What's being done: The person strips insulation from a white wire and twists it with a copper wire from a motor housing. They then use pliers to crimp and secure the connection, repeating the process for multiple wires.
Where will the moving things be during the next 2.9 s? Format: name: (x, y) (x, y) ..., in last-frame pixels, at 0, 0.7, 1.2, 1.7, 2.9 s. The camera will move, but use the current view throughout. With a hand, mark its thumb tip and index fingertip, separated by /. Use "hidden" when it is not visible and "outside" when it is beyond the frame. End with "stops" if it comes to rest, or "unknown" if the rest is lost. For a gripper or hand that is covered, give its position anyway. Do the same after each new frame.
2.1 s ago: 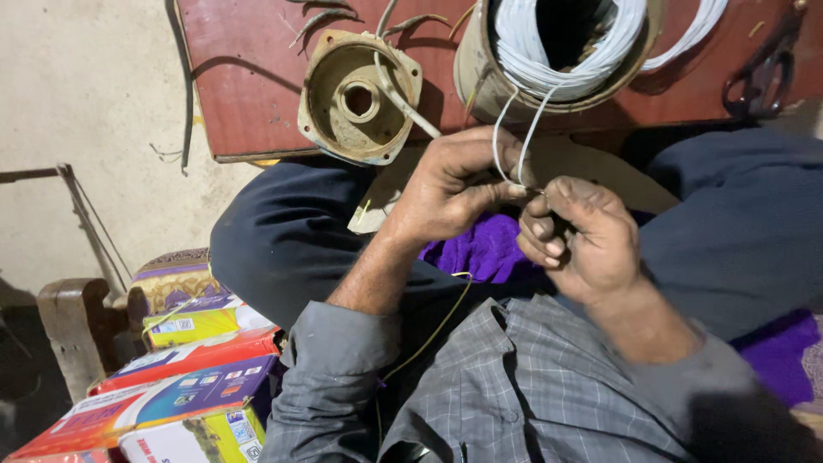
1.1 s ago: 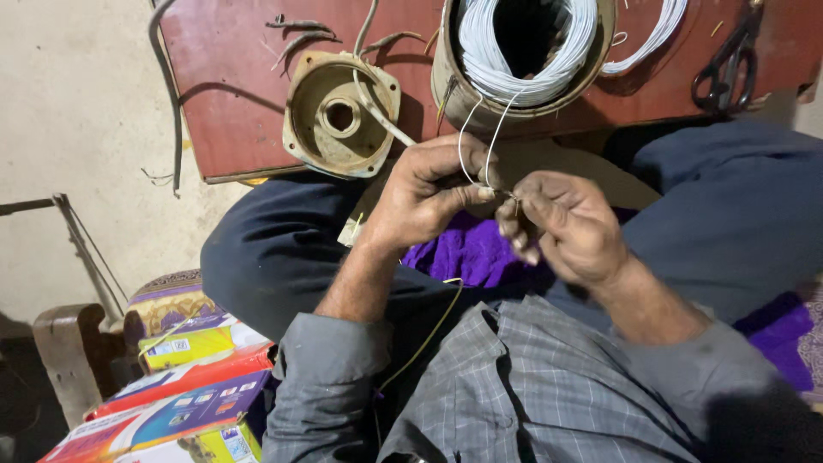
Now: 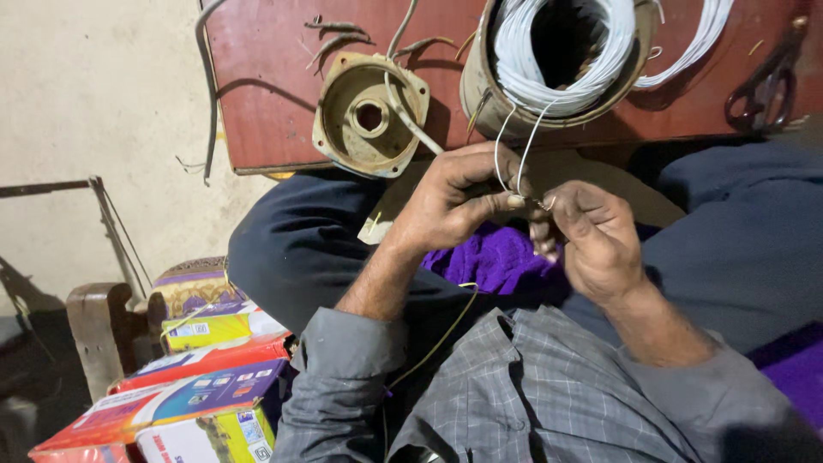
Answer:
left hand: (519, 201)/(517, 194) (428, 222)/(412, 204) (423, 198)/(416, 184) (428, 212)/(423, 203) (376, 195)/(393, 208)
right hand: (569, 202)/(548, 207) (603, 76)/(621, 62) (594, 57)/(609, 43) unknown

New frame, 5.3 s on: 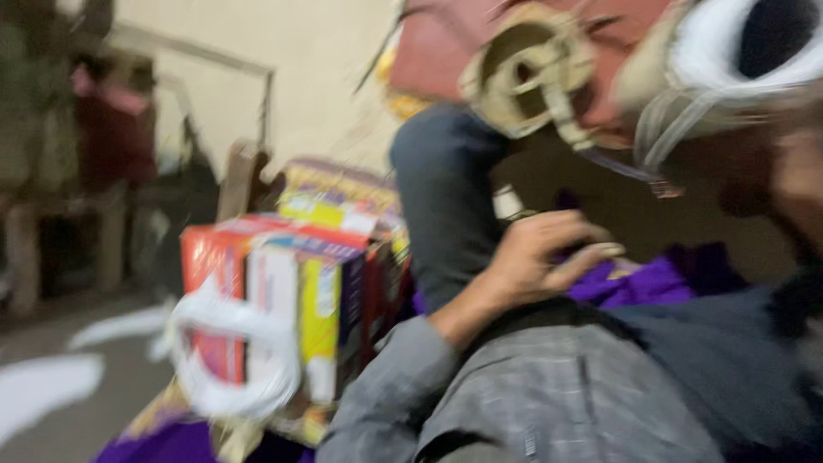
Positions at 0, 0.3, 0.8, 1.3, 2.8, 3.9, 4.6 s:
left hand: (605, 254)/(609, 245) (593, 246)/(589, 240) (582, 209)/(578, 181) (567, 202)/(568, 190) (436, 107)/(429, 101) (412, 105)/(408, 103) (410, 103)/(405, 101)
right hand: (742, 95)/(761, 94) outside outside (810, 100)/outside (768, 122)/(802, 123) (764, 126)/(796, 123) (748, 137)/(792, 118)

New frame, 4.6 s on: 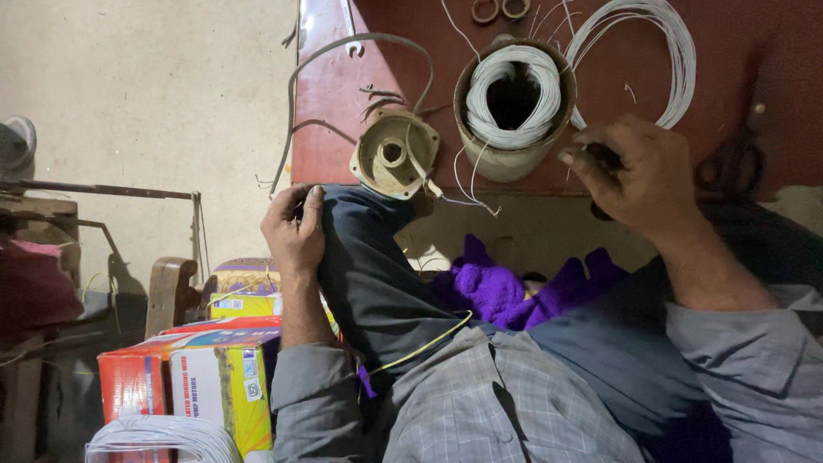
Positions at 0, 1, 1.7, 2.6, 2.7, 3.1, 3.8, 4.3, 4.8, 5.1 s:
left hand: (315, 190)/(311, 190) (315, 192)/(311, 192) (314, 190)/(313, 189) (316, 191)/(315, 191) (316, 191)/(315, 191) (314, 191)/(312, 191) (399, 227)/(389, 214) (476, 209)/(474, 187) (330, 201)/(329, 185) (269, 238)/(272, 225)
right hand: (561, 159)/(583, 140) (560, 163)/(578, 147) (551, 163)/(573, 151) (556, 164)/(575, 152) (555, 164)/(578, 155) (554, 165)/(574, 152) (500, 238)/(517, 206) (503, 215)/(513, 194) (523, 208)/(529, 182) (514, 222)/(522, 194)

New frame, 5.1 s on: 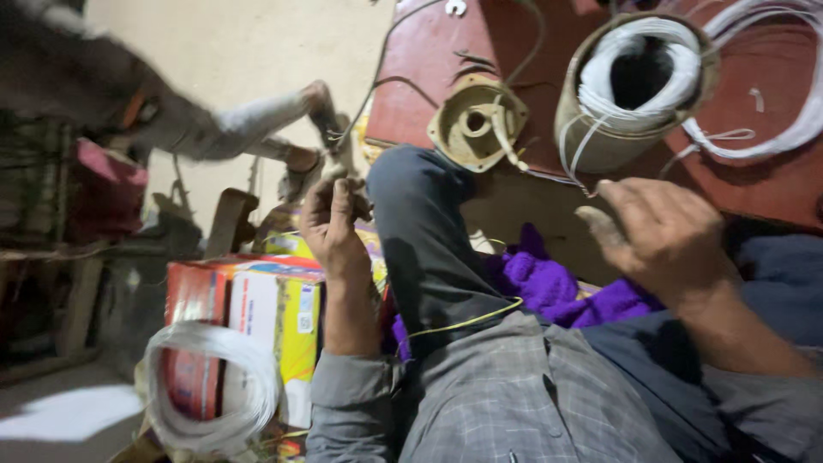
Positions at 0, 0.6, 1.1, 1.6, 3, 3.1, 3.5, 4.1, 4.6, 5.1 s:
left hand: (338, 184)/(342, 172) (387, 179)/(387, 171) (383, 182)/(383, 173) (379, 184)/(380, 176) (374, 183)/(375, 173) (361, 182)/(363, 174) (152, 263)/(179, 208) (23, 407)/(24, 342) (17, 398)/(40, 351) (140, 299)/(147, 275)
right hand: (588, 215)/(606, 187) (568, 212)/(597, 189) (585, 208)/(595, 183) (572, 206)/(579, 199) (576, 214)/(589, 194) (579, 211)/(592, 191) (577, 219)/(593, 195) (575, 228)/(590, 203) (575, 232)/(590, 205) (565, 237)/(578, 213)

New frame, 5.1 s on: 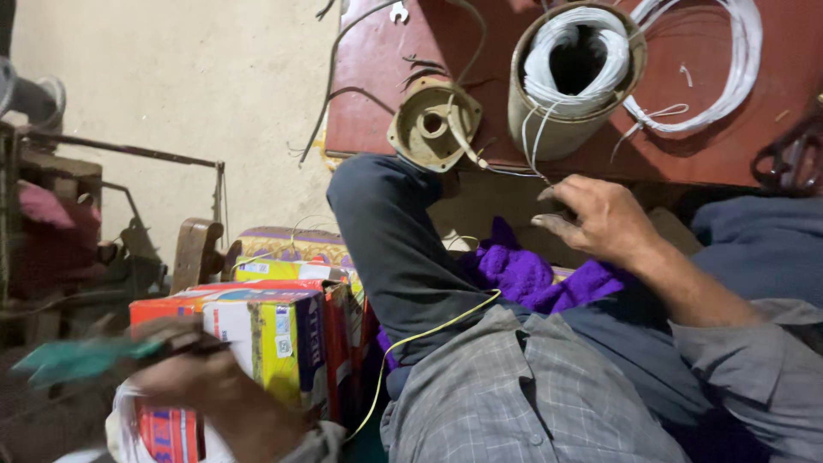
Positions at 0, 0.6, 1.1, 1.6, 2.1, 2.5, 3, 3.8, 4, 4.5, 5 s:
green-handled pliers: (109, 354) (536, 294) (589, 245) (590, 240) (586, 255) (583, 253) (583, 252) (557, 280) (576, 270) (585, 251) (586, 251)
white lead wires with twisted copper splice: (532, 165) (532, 165) (527, 171) (523, 180) stops
left hand: (108, 347)/(113, 321) (542, 293)/(534, 274) (533, 201)/(537, 167) (520, 207)/(530, 193) (513, 211)/(528, 189) (509, 213)/(529, 191) (520, 206)/(532, 192) (516, 210)/(527, 197) (525, 207)/(528, 197) (533, 206)/(534, 192) (534, 206)/(537, 190)
right hand: (536, 225)/(545, 200) (550, 294)/(546, 271) (584, 263)/(588, 257) (580, 263)/(595, 253) (568, 268)/(592, 271) (565, 268)/(586, 263) (565, 270)/(583, 268) (571, 294)/(566, 329) (568, 293)/(569, 278) (574, 273)/(595, 261) (579, 267)/(600, 258)

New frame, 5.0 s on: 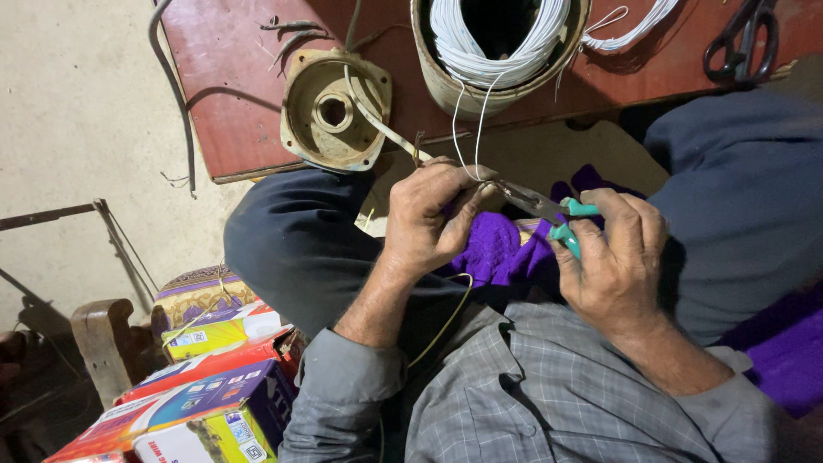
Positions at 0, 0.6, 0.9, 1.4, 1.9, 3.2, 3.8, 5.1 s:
green-handled pliers: (556, 215) (556, 224) (554, 243) (550, 239) (551, 232) (548, 240) (545, 244) (558, 236)
left hand: (491, 190)/(489, 171) (479, 195)/(486, 176) (484, 197)/(486, 183) (477, 192)/(481, 177) (480, 195)/(485, 181) (480, 194)/(486, 180) (478, 197)/(486, 182) (469, 196)/(488, 173)
right hand: (552, 234)/(572, 219) (543, 247)/(570, 233) (552, 273)/(549, 267) (550, 262)/(543, 248) (547, 257)/(543, 244) (549, 265)/(535, 258) (557, 267)/(534, 265) (551, 263)/(545, 247)

